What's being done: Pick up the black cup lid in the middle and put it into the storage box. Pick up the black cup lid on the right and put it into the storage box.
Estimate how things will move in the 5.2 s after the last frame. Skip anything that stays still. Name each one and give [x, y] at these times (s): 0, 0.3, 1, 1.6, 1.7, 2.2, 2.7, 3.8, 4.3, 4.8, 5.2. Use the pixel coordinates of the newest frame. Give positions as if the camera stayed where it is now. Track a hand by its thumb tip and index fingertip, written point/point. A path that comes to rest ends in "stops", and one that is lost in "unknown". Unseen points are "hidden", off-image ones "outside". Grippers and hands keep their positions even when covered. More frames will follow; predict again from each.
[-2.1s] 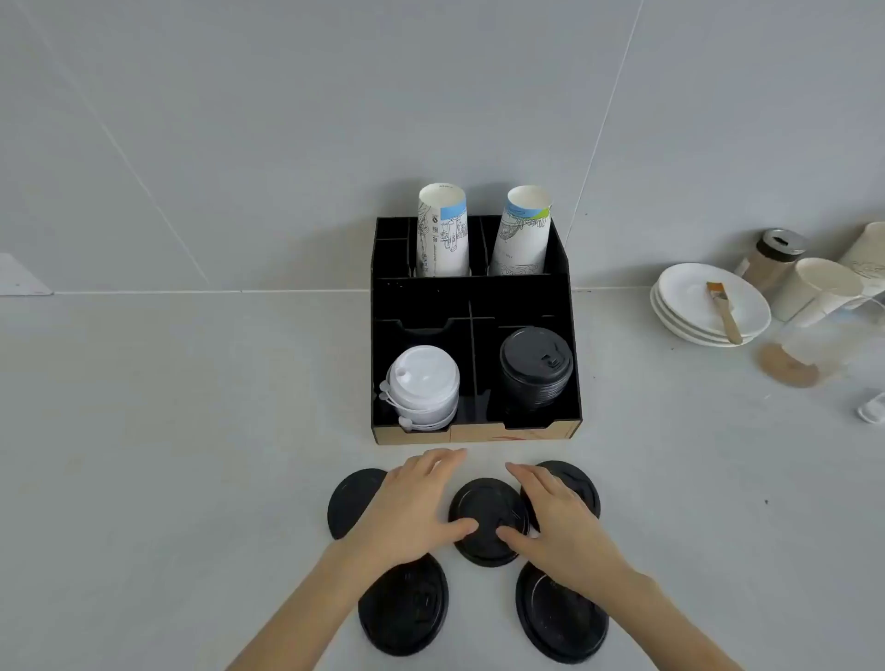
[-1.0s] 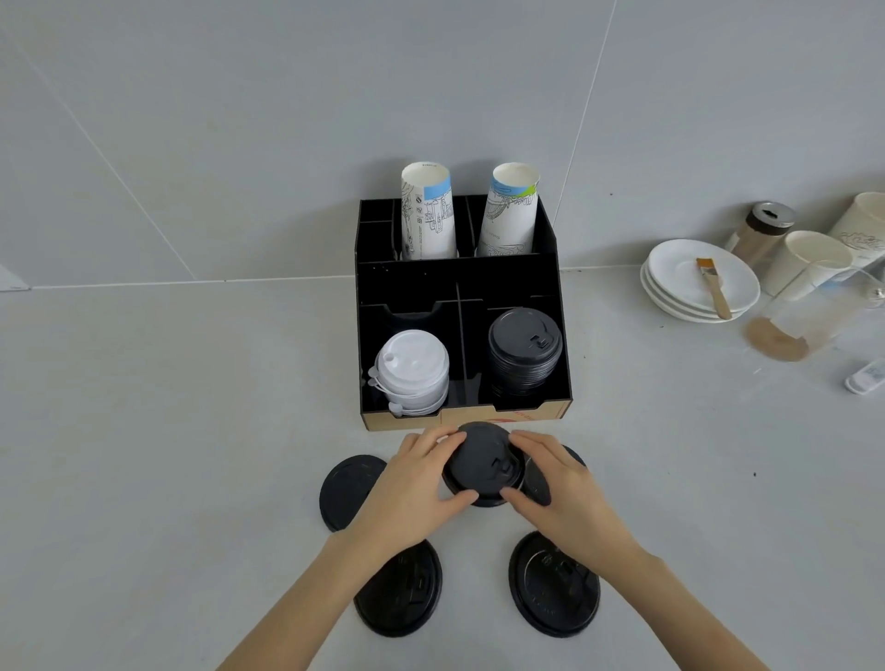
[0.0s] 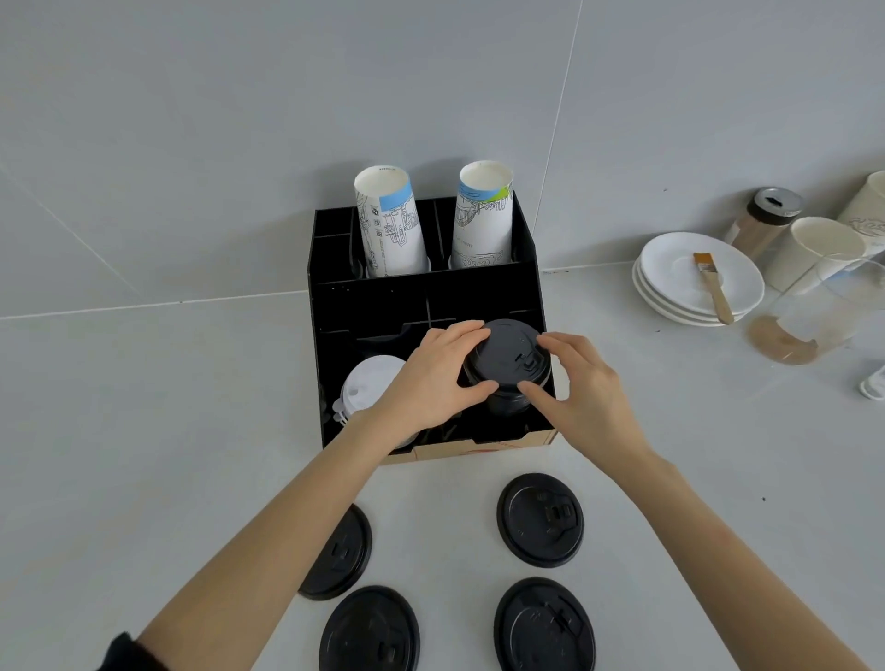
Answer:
black cup lid: [541, 519] [541, 519] [541, 519] [541, 519] [541, 519] [540, 516] [523, 504] [508, 355] stops
left hand: [497, 380]/[489, 323] [497, 379]/[489, 325] [492, 379]/[489, 331] [513, 452]/[517, 401] [521, 483]/[524, 431] [524, 548]/[517, 484] [528, 541]/[509, 460] [497, 378]/[493, 335] [495, 375]/[491, 334] [495, 373]/[493, 333] [492, 386]/[487, 332]
right hand: [522, 379]/[537, 333] [519, 381]/[533, 341] [519, 383]/[533, 342] [561, 460]/[566, 409] [566, 490]/[567, 437] [563, 539]/[559, 477] [533, 535]/[545, 474] [517, 381]/[536, 338] [514, 378]/[534, 340] [514, 377]/[534, 339] [525, 391]/[540, 343]

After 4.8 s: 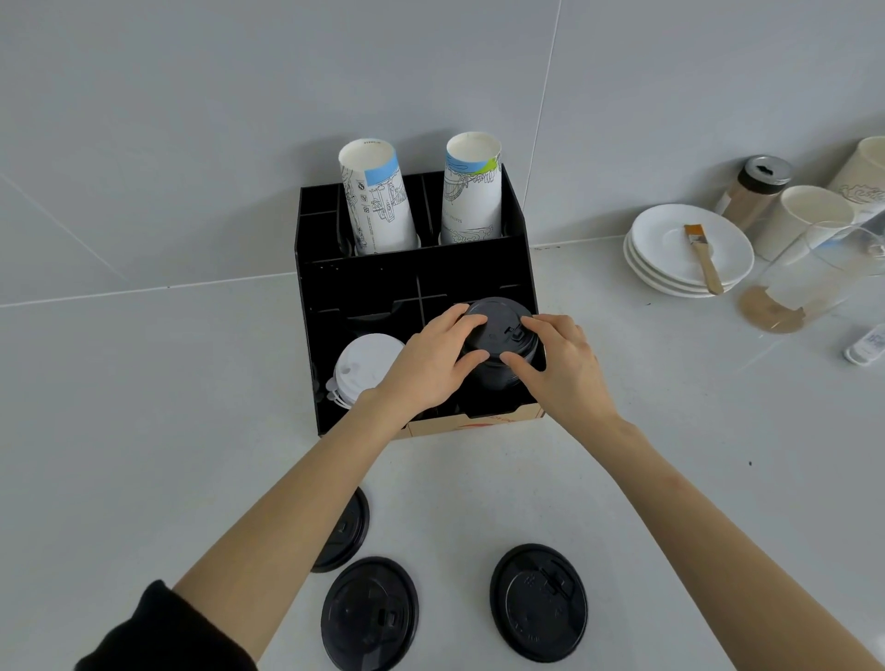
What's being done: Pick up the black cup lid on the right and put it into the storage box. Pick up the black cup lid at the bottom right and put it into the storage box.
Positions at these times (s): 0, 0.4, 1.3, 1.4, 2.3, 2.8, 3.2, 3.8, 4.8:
black cup lid: [538, 602] [538, 602] [538, 602] [539, 601] [503, 514] [503, 442] [504, 360] [497, 322] [495, 327]
left hand: [486, 347]/[484, 308] [484, 360]/[477, 306] [522, 613]/[518, 534] [526, 630]/[520, 547] [499, 546]/[482, 461] [483, 464]/[476, 400] [478, 377]/[472, 328] [484, 345]/[471, 297] [447, 366]/[439, 314]
right hand: [505, 351]/[524, 313] [516, 364]/[531, 317] [567, 637]/[548, 537] [566, 637]/[542, 543] [516, 553]/[524, 481] [523, 474]/[530, 422] [516, 386]/[532, 343] [499, 348]/[524, 317] [499, 374]/[499, 337]

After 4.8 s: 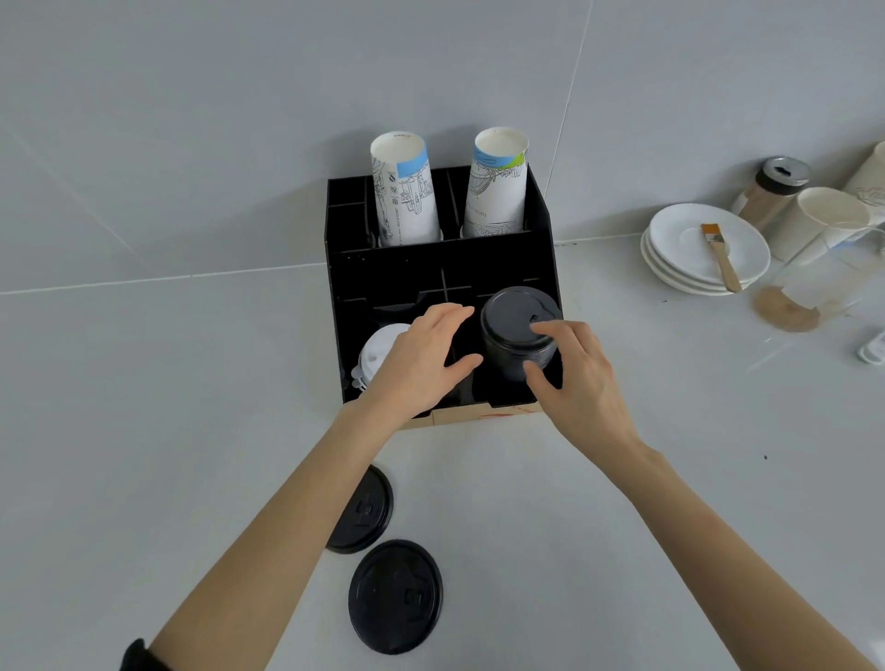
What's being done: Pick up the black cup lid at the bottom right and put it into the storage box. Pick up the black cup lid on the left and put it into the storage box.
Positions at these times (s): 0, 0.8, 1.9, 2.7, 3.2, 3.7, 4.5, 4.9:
black cup lid: [354, 508] [354, 508] [350, 495] [472, 380] [516, 325] [523, 315] stops
left hand: [476, 354]/[468, 304] [335, 485]/[324, 436] [349, 526]/[329, 457] [461, 413]/[446, 343] [507, 353]/[493, 295] [516, 338]/[502, 287] [510, 336]/[499, 285] [505, 337]/[499, 293]
right hand: [527, 363]/[528, 327] [394, 483]/[380, 450] [369, 515]/[361, 462] [496, 413]/[497, 359] [538, 355]/[543, 309] [543, 339]/[549, 298] stops

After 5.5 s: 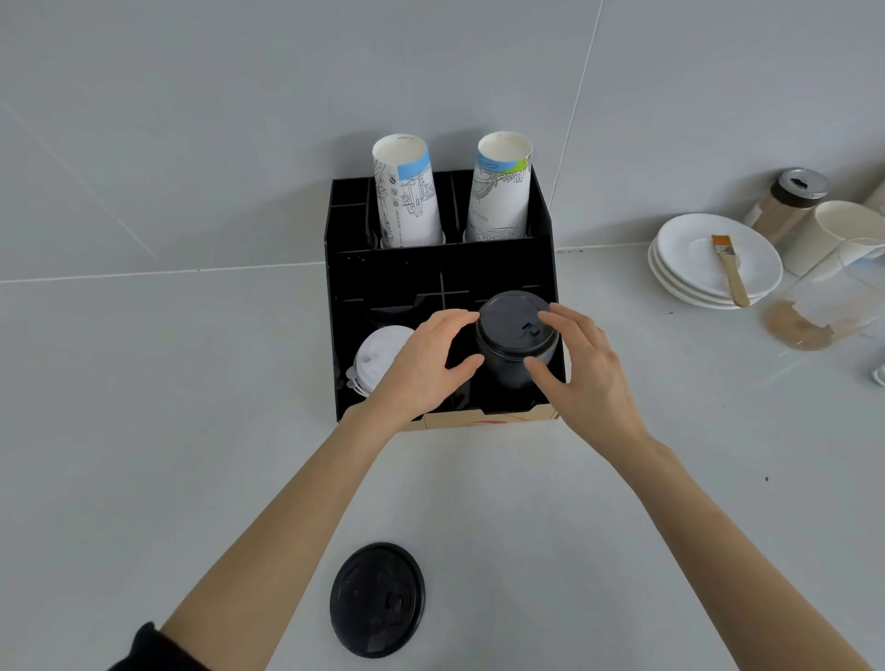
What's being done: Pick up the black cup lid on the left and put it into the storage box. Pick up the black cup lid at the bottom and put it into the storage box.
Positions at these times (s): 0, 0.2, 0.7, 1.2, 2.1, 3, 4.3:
black cup lid: [378, 599] [378, 599] [378, 599] [379, 596] [401, 518] [509, 327] [517, 325]
left hand: [481, 351]/[476, 308] [451, 378]/[448, 333] [360, 524]/[356, 473] [343, 637]/[328, 573] [389, 554]/[361, 477] [495, 351]/[479, 292] [506, 345]/[492, 297]
right hand: [529, 358]/[538, 311] [508, 389]/[513, 338] [424, 545]/[419, 479] [402, 620]/[385, 550] [410, 557]/[419, 486] [521, 357]/[536, 305] [529, 348]/[545, 306]

